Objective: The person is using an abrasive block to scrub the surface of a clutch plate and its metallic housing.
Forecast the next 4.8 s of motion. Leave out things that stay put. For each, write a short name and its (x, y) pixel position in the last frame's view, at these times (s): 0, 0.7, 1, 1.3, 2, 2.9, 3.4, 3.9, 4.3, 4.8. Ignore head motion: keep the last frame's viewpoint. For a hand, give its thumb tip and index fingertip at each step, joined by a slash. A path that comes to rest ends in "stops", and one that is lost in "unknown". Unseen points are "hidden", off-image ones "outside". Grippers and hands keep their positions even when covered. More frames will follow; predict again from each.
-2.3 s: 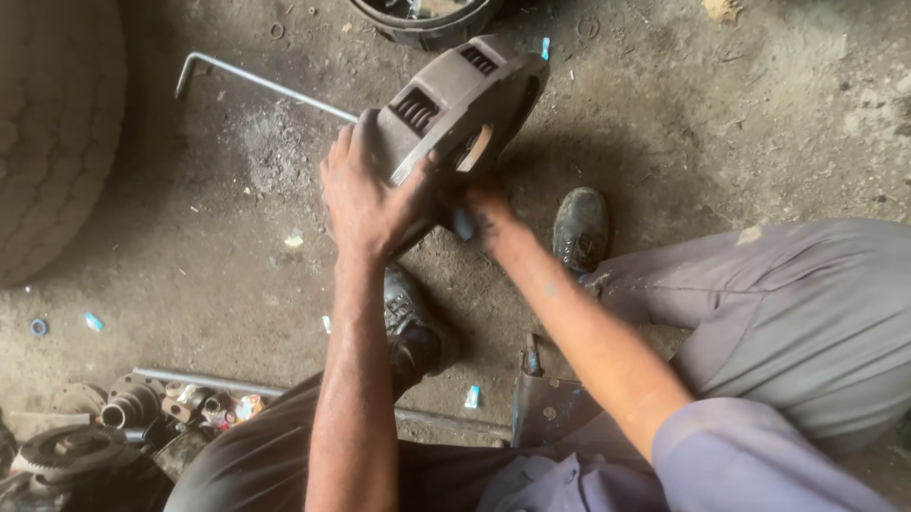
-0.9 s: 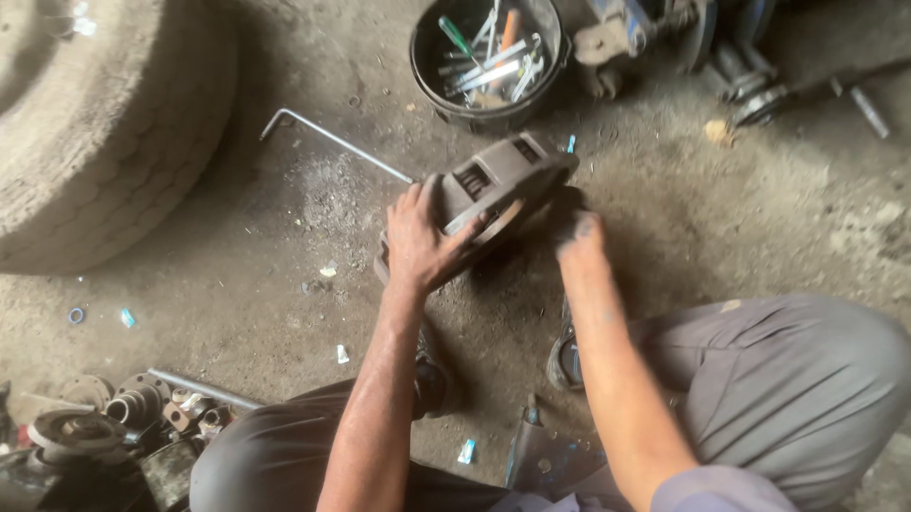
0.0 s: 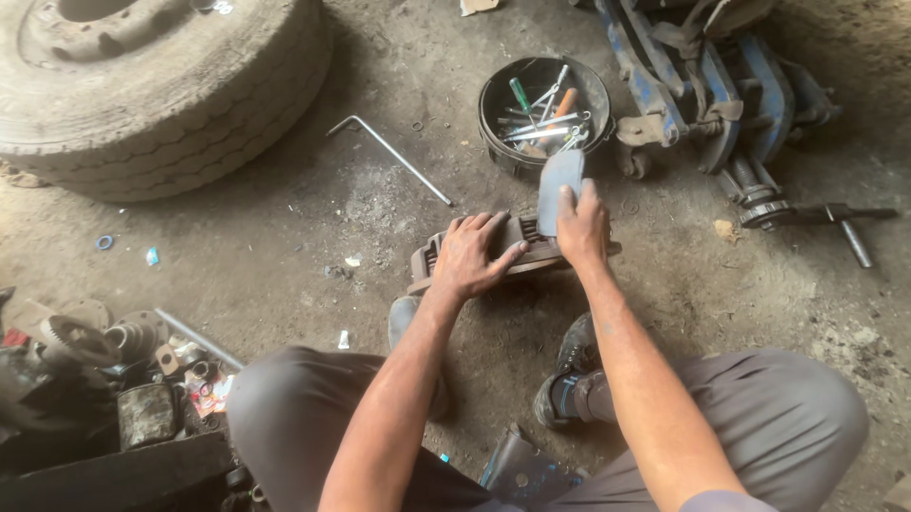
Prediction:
round metal clutch pressure plate assembly: (512, 256) (508, 260) (509, 272) (505, 272) (513, 281) (435, 283) (436, 261) stops
flat gray abrasive block: (559, 191) (585, 227) (582, 236) (567, 245) (535, 279) (547, 161) (552, 135) (547, 136) (543, 138) (554, 142)
left hand: (525, 248)/(499, 212) (464, 208)/(410, 208) (452, 207)/(405, 229) (456, 224)/(440, 221) (463, 215)/(451, 206) (387, 240)/(388, 256) (474, 310)/(453, 295) (489, 316)/(468, 290) (487, 315)/(467, 289) (462, 286)/(432, 270)
right hand: (564, 186)/(572, 194) (589, 225)/(596, 231) (584, 234)/(596, 240) (562, 234)/(574, 236) (518, 276)/(519, 276) (557, 156)/(551, 147) (559, 130)/(545, 126) (551, 131)/(537, 128) (546, 132)/(535, 129) (557, 138)/(547, 134)

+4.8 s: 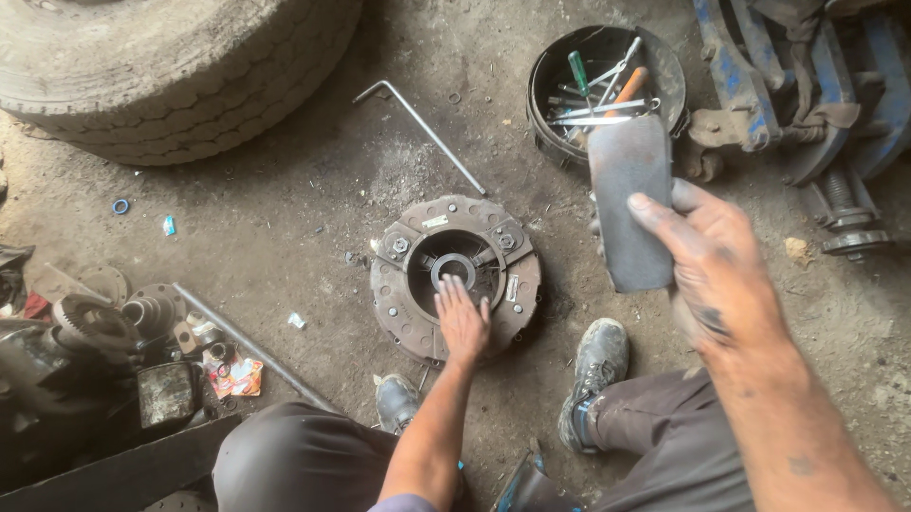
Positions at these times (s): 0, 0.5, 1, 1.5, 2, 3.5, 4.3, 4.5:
flat gray abrasive block: (632, 203) (667, 204) (674, 194) (682, 185) (704, 184) (664, 239) (675, 218) (682, 208)
left hand: (485, 298)/(453, 276) (485, 282)/(448, 261) (503, 295)/(475, 264) (500, 314)/(475, 289) (497, 314)/(472, 292) (527, 286)/(473, 280) (522, 279)/(467, 277) (530, 285)/(471, 276)
right hand: (639, 205)/(622, 186) (680, 201)/(654, 190) (682, 195)/(656, 179) (690, 183)/(671, 171) (716, 180)/(693, 169) (680, 240)/(650, 218) (684, 220)/(654, 206) (689, 204)/(662, 196)

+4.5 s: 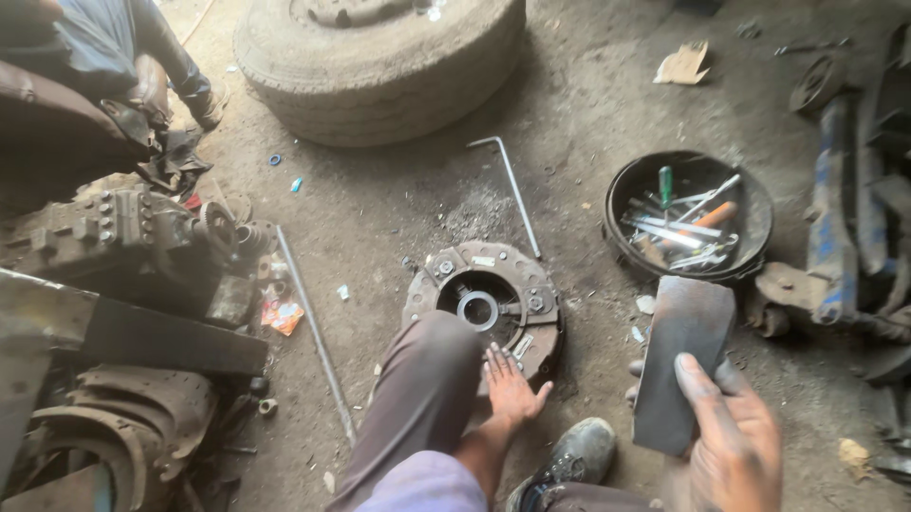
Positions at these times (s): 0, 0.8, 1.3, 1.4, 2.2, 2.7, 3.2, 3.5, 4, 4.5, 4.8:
round metal clutch pressure plate assembly: (481, 310) (481, 310) (481, 310) (481, 310) (481, 310) (474, 346) (473, 353) (480, 351) (482, 358) (472, 362) (459, 362)
flat gray abrasive block: (683, 366) (610, 365) (652, 445) (627, 407) (508, 363) (468, 380) (459, 386) (459, 383) (452, 388) (456, 397) (477, 378)
left hand: (551, 384)/(501, 348) (336, 308)/(334, 271) outside outside (460, 241)/(450, 211) (489, 305)/(493, 265) (481, 298)/(488, 276) (475, 302)/(487, 274) (479, 301)/(488, 276) (456, 308)/(473, 267) (447, 316)/(465, 267)
right hand: (688, 365)/(670, 347) (611, 361)/(607, 341) (528, 402)/(530, 391) (546, 393)/(549, 383) (506, 360)/(517, 364) (471, 387)/(483, 388) (461, 392)/(476, 393) (462, 391)/(474, 392) (458, 394)/(467, 397) (462, 410)/(477, 402) (482, 384)/(499, 377)

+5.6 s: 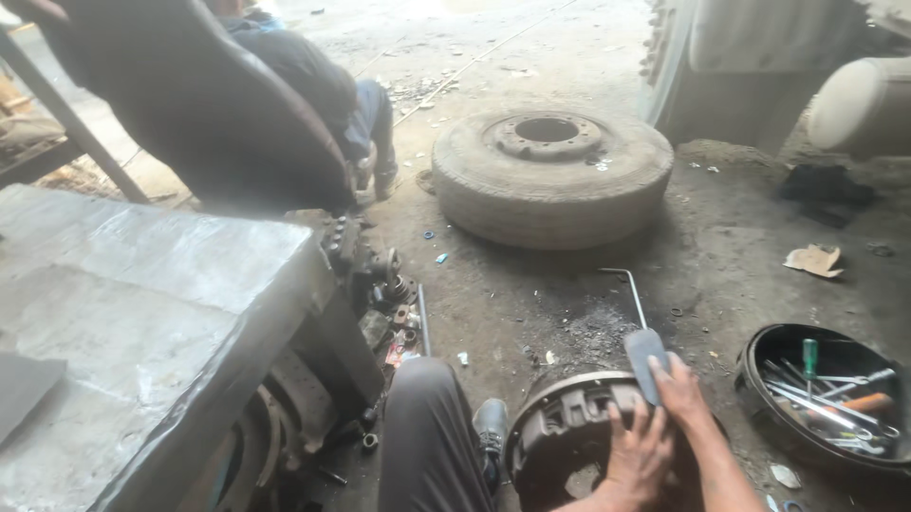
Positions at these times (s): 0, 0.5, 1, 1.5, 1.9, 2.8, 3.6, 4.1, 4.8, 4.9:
round metal clutch pressure plate assembly: (605, 452) (620, 488) outside outside (624, 452) hidden (715, 469) (755, 506) outside outside
flat gray abrasive block: (648, 364) (722, 429) (774, 493) outside hidden hidden hidden hidden hidden hidden
left hand: (667, 451)/(666, 417) (684, 505)/(659, 454) (658, 464)/(641, 447) (651, 411)/(611, 388) (699, 458)/(630, 413) (649, 404)/(620, 383) (752, 451)/(717, 403) (803, 510)/(758, 444) outside/(786, 506) outside/(788, 506)
right hand: (652, 356)/(655, 355) (720, 422)/(732, 430) (774, 502)/outside outside (667, 446)/(686, 453) unknown

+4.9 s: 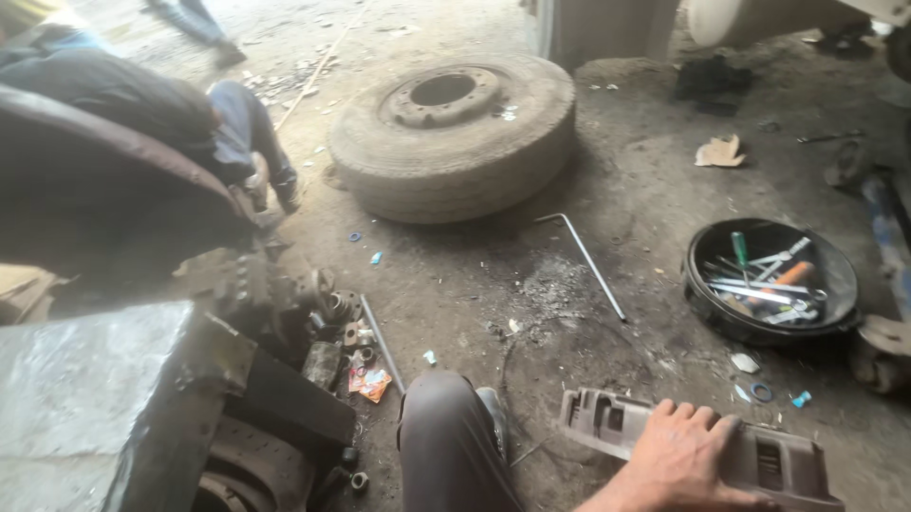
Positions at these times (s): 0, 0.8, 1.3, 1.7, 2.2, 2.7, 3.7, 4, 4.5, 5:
round metal clutch pressure plate assembly: (693, 448) (705, 437) (698, 415) (699, 415) (702, 409) (696, 419) (704, 416) (711, 414) (699, 395) (697, 398)
flat gray abrasive block: hidden hidden (870, 456) (704, 400) (725, 409) (804, 454) (595, 483) (679, 459) (691, 444) (677, 455)
left hand: (761, 511)/(721, 421) (760, 471)/(720, 385) (695, 399)/(702, 341) (692, 399)/(698, 341) (684, 404)/(695, 341) (712, 397)/(685, 343) (724, 410)/(691, 349) (726, 411)/(691, 349) (727, 415)/(693, 355) (728, 418)/(693, 356)
right hand: (641, 390)/(612, 379) (742, 464)/(728, 463) (862, 464)/(861, 459) (724, 424)/(720, 386) (746, 431)/(728, 402) (801, 463)/(808, 456) (619, 505)/(617, 490) (687, 473)/(689, 461) (694, 447)/(696, 429) (683, 457)/(686, 438)

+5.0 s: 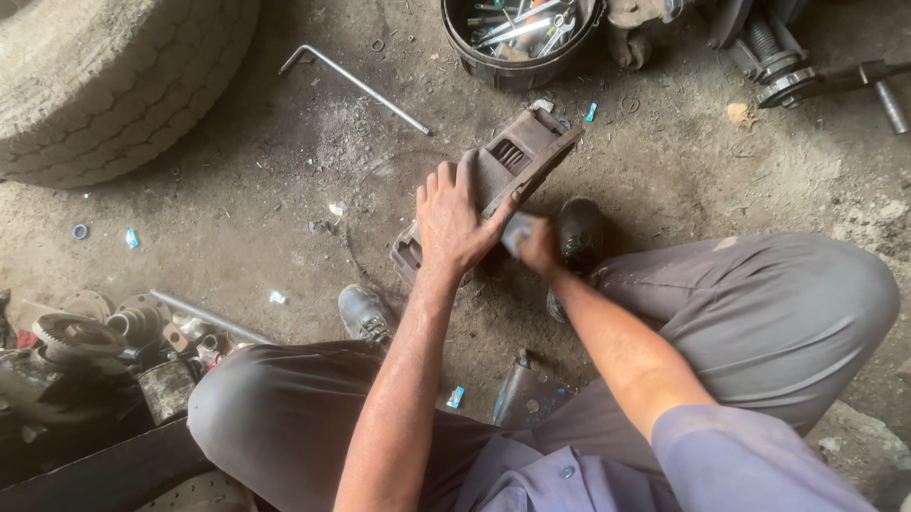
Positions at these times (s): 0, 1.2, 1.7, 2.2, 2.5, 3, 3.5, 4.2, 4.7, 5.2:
round metal clutch pressure plate assembly: (487, 192) (495, 194) (485, 196) (460, 201) (448, 203) (440, 206) (445, 201) (457, 194) (462, 189) (467, 187)
flat gray abrasive block: (517, 233) (521, 239) (524, 220) (535, 226) (515, 241) hidden hidden hidden hidden hidden
left hand: (515, 196)/(467, 152) (510, 195)/(466, 151) (507, 190)/(464, 148) (498, 188)/(449, 145) (491, 186)/(441, 146) (489, 183)/(437, 146) (491, 179)/(437, 141) (495, 180)/(442, 138) (496, 179)/(443, 136) (499, 179)/(449, 141)
right hand: (521, 232)/(517, 214) (526, 240)/(535, 228) (527, 225)/(531, 228) (534, 212)/(544, 202) (503, 220)/(506, 208) (524, 197)/(535, 194) (514, 187)/(526, 179) (505, 196)/(512, 184) (506, 202)/(516, 197) (505, 204)/(509, 197)

